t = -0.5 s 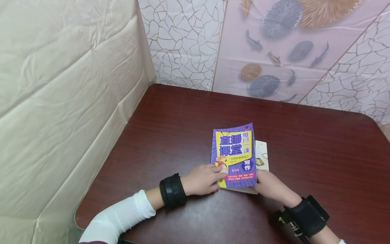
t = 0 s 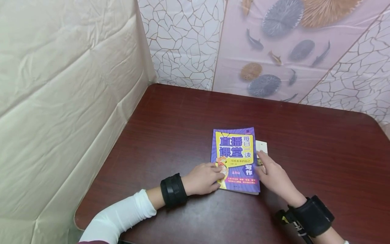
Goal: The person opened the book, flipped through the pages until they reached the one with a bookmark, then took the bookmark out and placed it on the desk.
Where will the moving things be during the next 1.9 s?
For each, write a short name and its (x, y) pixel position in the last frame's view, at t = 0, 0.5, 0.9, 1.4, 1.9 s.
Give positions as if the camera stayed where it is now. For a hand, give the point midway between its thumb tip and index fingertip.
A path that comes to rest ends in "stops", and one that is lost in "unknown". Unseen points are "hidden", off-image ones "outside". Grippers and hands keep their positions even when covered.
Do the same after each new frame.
left hand: (226, 181) (226, 180) (226, 180) (226, 174) (217, 134)
right hand: (258, 161) (249, 172) (248, 173) unknown

